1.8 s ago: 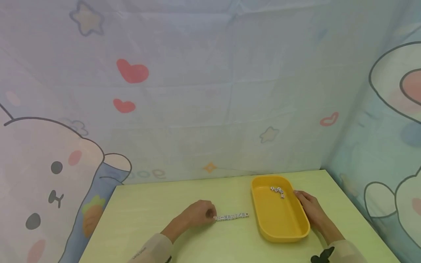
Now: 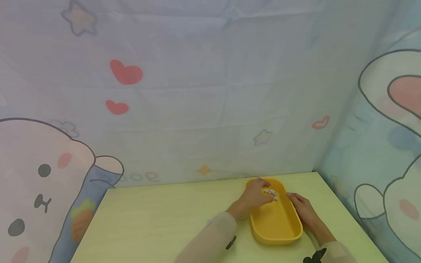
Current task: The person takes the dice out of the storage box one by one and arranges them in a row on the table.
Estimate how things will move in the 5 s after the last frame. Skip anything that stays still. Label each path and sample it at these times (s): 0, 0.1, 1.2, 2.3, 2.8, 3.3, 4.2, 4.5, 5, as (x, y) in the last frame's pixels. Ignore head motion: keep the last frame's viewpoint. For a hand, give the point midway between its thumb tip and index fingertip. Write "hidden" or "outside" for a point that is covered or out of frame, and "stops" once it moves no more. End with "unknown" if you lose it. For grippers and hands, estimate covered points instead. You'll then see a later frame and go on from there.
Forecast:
small white die: (276, 199) (276, 199) hidden (272, 199) (229, 204) (207, 218) (206, 221) hidden hidden
left hand: (267, 188) (270, 190) (273, 196) (267, 198) (229, 201) (205, 214) (206, 218) (209, 214) (232, 198)

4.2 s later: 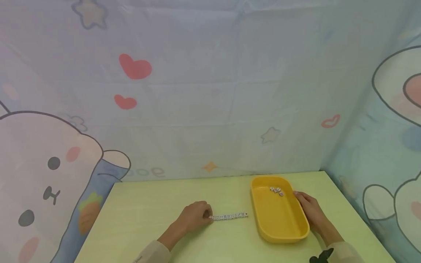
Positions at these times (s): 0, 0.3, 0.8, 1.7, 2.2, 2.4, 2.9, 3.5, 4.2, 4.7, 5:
small white die: (282, 194) (282, 194) (282, 194) (282, 194) (283, 197) (283, 198) (284, 201) (286, 202) (264, 193) (237, 194) (220, 198)
left hand: (210, 214) (214, 210) (238, 195) (278, 188) (278, 193) (279, 193) (279, 198) (281, 199) (261, 190) (238, 191) (221, 195)

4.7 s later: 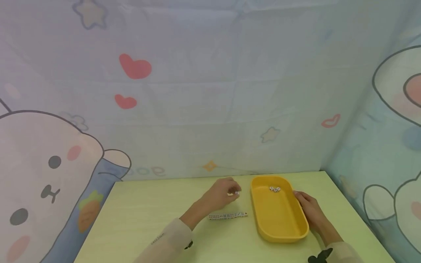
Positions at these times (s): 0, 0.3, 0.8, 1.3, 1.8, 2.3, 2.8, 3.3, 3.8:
small white die: (237, 193) (220, 197) (207, 212) (207, 217) (207, 217) hidden hidden hidden (207, 217)
left hand: (237, 190) (221, 194) (207, 209) (207, 213) (209, 213) (229, 200) (254, 189) (266, 184) (269, 185)

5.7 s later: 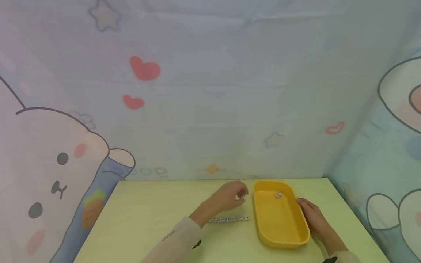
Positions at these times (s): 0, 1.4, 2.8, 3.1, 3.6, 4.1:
small white die: (243, 198) (205, 219) hidden hidden (204, 220) (204, 220)
left hand: (242, 193) (206, 215) (251, 192) (260, 188) (273, 187) (276, 188)

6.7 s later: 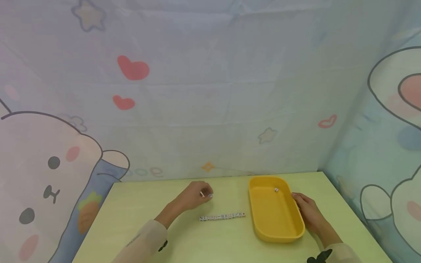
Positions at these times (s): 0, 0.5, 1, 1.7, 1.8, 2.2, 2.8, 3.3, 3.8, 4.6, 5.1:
small white die: (210, 195) (197, 211) (197, 218) stops
small white die: (276, 189) (276, 189) (276, 189) (276, 189) (276, 189) (276, 189) (276, 189) hidden hidden (278, 198) (280, 202)
left hand: (211, 192) (197, 207) (198, 214) (206, 205) (212, 202) (235, 194) (259, 189) (274, 192) (275, 189) (272, 195) (274, 198)

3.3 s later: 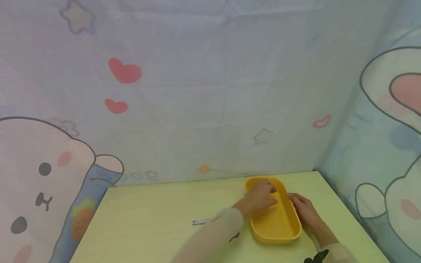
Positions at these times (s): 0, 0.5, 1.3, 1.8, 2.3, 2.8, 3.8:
small white die: hidden hidden (274, 199) (276, 203) (256, 200) (216, 199) hidden
left hand: (270, 193) (271, 190) (269, 196) (270, 199) (254, 198) (217, 197) unknown

